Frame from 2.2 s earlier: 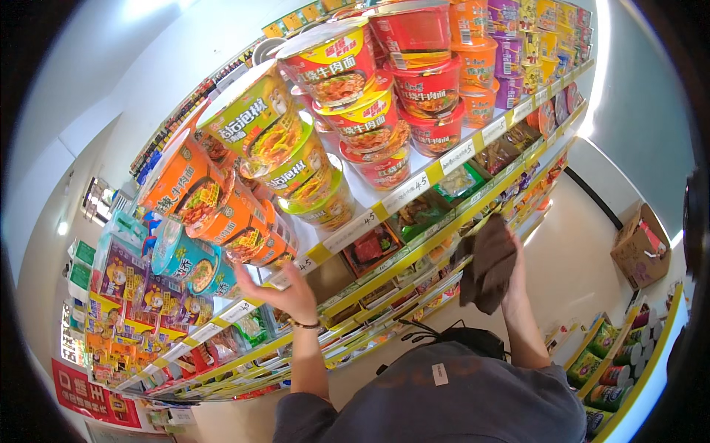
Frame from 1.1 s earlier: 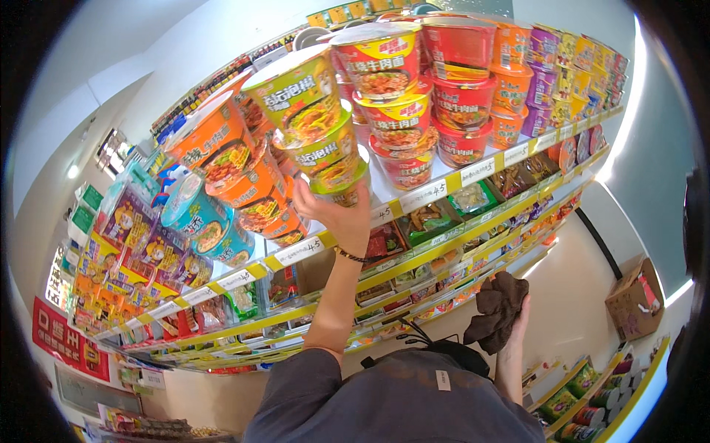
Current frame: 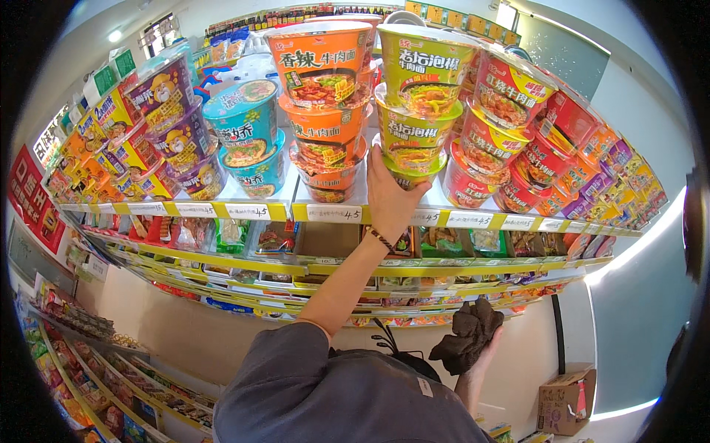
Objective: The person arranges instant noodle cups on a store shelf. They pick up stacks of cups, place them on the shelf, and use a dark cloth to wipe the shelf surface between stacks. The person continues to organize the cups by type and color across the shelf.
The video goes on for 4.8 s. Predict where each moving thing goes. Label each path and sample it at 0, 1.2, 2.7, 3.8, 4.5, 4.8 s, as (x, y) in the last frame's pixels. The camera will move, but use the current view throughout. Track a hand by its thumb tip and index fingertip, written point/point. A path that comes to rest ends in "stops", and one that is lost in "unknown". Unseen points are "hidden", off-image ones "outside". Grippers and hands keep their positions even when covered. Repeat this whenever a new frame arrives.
dark brown cloth: (468, 336) (450, 319) (434, 321) (432, 320) (349, 305) (329, 319)
left hand: (426, 184)/(375, 146) (281, 174)/(226, 173) (273, 176)/(214, 167) (345, 182)/(283, 148) (343, 302)/(347, 284) (323, 315)/(325, 299)
right hand: (505, 328)/(484, 308) (483, 304)/(461, 291) (464, 303)/(440, 293) (461, 307)/(440, 296) (409, 201)/(455, 162) (396, 189)/(446, 145)

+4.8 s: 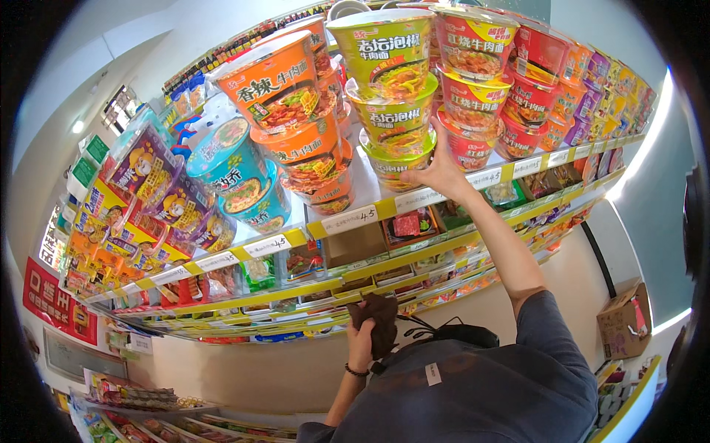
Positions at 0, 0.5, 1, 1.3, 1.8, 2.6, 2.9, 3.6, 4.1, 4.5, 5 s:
dark brown cloth: (378, 320) (372, 321) (369, 325) (371, 323) (372, 322) (367, 329) (377, 320) (428, 258) (429, 266) (440, 276) (439, 271)
red and yellow noodle cup: (475, 44) (475, 44) (475, 44) (475, 44) (468, 44) (466, 28) (493, 13) (517, 143) (483, 153) (487, 171) (479, 187)
stack of red and yellow noodle cups: (473, 116) (473, 116) (473, 116) (473, 116) (467, 118) (465, 107) (485, 99) (485, 232) (472, 231) (463, 245) (457, 253)
left hand: (372, 319)/(369, 303) (365, 319)/(361, 304) (363, 321)/(358, 307) (364, 318)/(360, 305) (364, 316)/(362, 305) (360, 323)/(357, 310) (363, 310)/(367, 303) (456, 240)/(427, 140) (447, 251)/(433, 199) (449, 255)/(397, 123) (448, 242)/(410, 140)
right hand: (399, 177)/(432, 116) (402, 178)/(428, 120) (399, 179)/(425, 121) (401, 183)/(436, 124) (459, 156)/(506, 122) (460, 147)/(500, 114) (485, 151)/(521, 107) (478, 283)/(514, 225) (466, 290)/(502, 227) (458, 299)/(493, 236) (453, 305)/(487, 242)

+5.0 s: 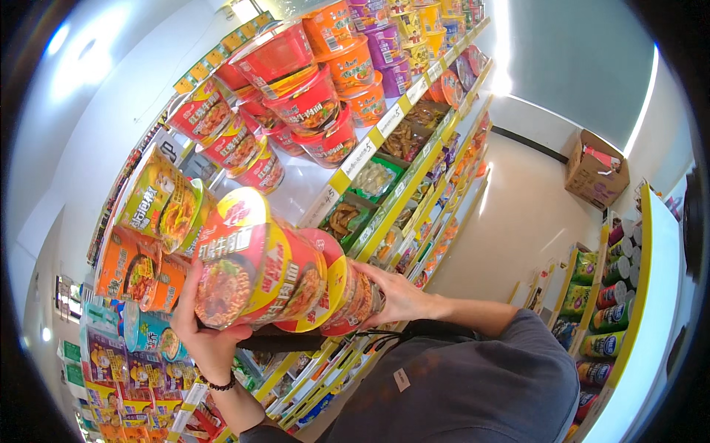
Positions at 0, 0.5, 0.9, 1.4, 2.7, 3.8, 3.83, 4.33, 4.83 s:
dark brown cloth: (277, 340) (239, 391) (245, 406) (248, 426) outside outside outside outside outside
red and yellow noodle cup: (250, 266) (151, 326) (153, 366) (163, 394) (218, 410) (171, 399) (169, 397) (161, 402) (134, 404)
stack of red and yellow noodle cups: (333, 288) (338, 256) (308, 280) (290, 309) (284, 352) (257, 383) (254, 384) (234, 397) (211, 404)
left hand: (263, 319)/(197, 262) (137, 382)/(147, 349) (156, 411)/(159, 375) (170, 429)/(172, 399) (181, 404)/(210, 412) (160, 424)/(148, 419) (162, 425)/(147, 419) (178, 430)/(140, 420) outside/(98, 428)
right hand: (365, 327)/(354, 260) (373, 310)/(367, 257) (354, 325)/(336, 276) (343, 345)/(315, 298) (334, 365)/(302, 338) (313, 388)/(270, 350) (310, 389)/(266, 350) (281, 402)/(233, 360) (262, 410)/(211, 364)

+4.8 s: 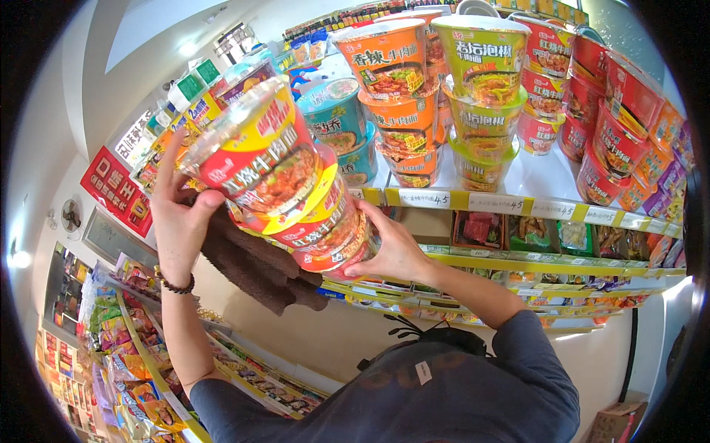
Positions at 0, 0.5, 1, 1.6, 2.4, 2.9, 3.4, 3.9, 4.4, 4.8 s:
dark brown cloth: (261, 268) (214, 275) (241, 280) (264, 276) (275, 279) (283, 279) (330, 276) (518, 279) (575, 175) (539, 191)
red and yellow noodle cup: (255, 150) outside hidden hidden outside outside hidden hidden hidden hidden
stack of red and yellow noodle cups: (316, 221) (278, 71) outside outside outside outside stops
left hand: (224, 193)/(177, 129) (146, 235)/(130, 176) (187, 251)/(169, 192) (223, 234)/(212, 183) (234, 233)/(227, 185) (240, 237)/(231, 190) (321, 230)/(316, 189) (535, 248)/(553, 217) (539, 100)/(532, 97) (545, 118)/(501, 93)
right hand: (349, 273)/(359, 198) (315, 131)/(347, 41) outside outside outside outside (483, 102)/(486, 89) (539, 259)/(513, 248) (583, 156)/(580, 146) (519, 178)/(536, 157)

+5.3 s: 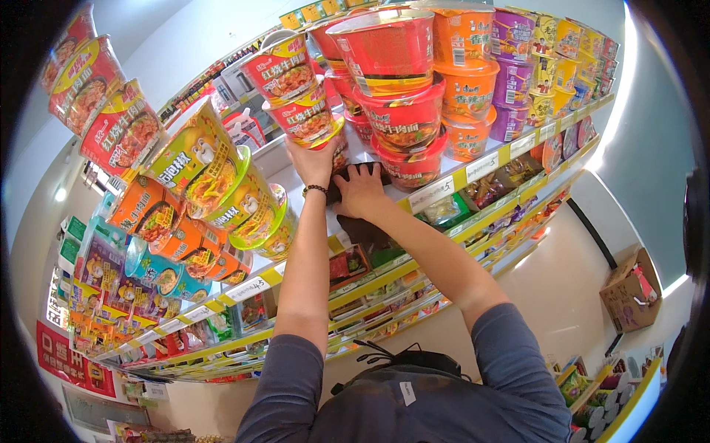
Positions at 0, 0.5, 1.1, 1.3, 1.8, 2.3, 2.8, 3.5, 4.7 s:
dark brown cloth: (361, 202) (353, 201) (342, 187) (345, 183) (347, 204) (342, 194) (401, 218) (493, 271) (482, 272)
stack of red and yellow noodle cups: (300, 105) (278, 104) (276, 89) (278, 89) (274, 92) (266, 114) (266, 126) (261, 131) (261, 131)
stack of red noodle cups: (399, 105) (399, 105) (399, 105) (399, 105) (399, 105) (399, 105) (399, 105) (399, 105) (314, 130)
left hand: (338, 137)/(291, 134) (317, 129)/(267, 134) (320, 115)/(266, 117) (327, 113)/(265, 114) (324, 114)/(267, 118) (313, 132)/(258, 146) (303, 143)/(256, 162) (344, 140)/(281, 150) (352, 178)/(305, 159)
right hand: (336, 207)/(337, 177) (331, 197)/(324, 178) (319, 162)/(327, 135) (318, 166)/(324, 134) (333, 225)/(315, 195) (350, 183)/(349, 173) (423, 216)/(420, 188) (501, 276)/(503, 256) (494, 272)/(497, 251)

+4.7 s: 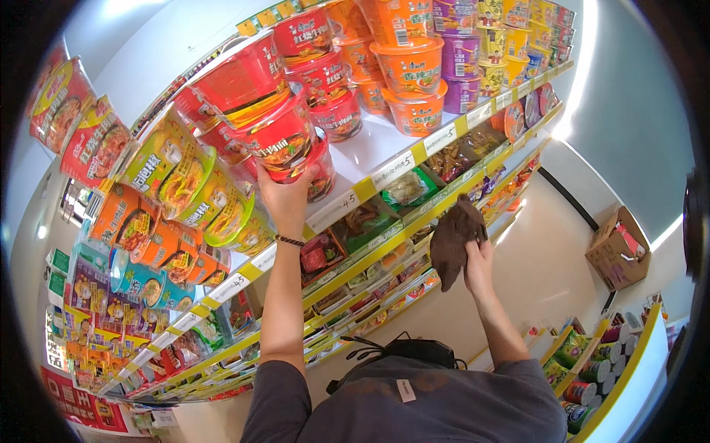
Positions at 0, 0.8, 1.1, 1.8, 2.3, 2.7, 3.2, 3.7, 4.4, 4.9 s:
dark brown cloth: (455, 240) (353, 160) (372, 154) (370, 158) (368, 149) (367, 144) (355, 124) (358, 137) (360, 160) (359, 157)
stack of red noodle cups: (273, 124) (261, 135) stops
stack of red noodle cups: (319, 78) (319, 78) (315, 74) (312, 74) (294, 75) (291, 67) (290, 59) (289, 61) (291, 69) (289, 80)
left hand: (314, 166)/(268, 154) (362, 189)/(298, 170) (345, 103)/(297, 103) (346, 102)/(293, 107) (332, 101)/(279, 112) (337, 94)/(281, 105) (337, 88)/(279, 101) (339, 87)/(281, 102) (331, 99)/(282, 108) (331, 106)/(279, 120)
right hand: (467, 239)/(467, 218) (356, 163)/(346, 157) (353, 154)/(359, 145) (356, 167)/(344, 152) (357, 150)/(343, 139) (349, 142)/(335, 131) (333, 130)/(334, 116) (329, 127)/(331, 118) (379, 159)/(358, 163) (371, 163)/(357, 159)

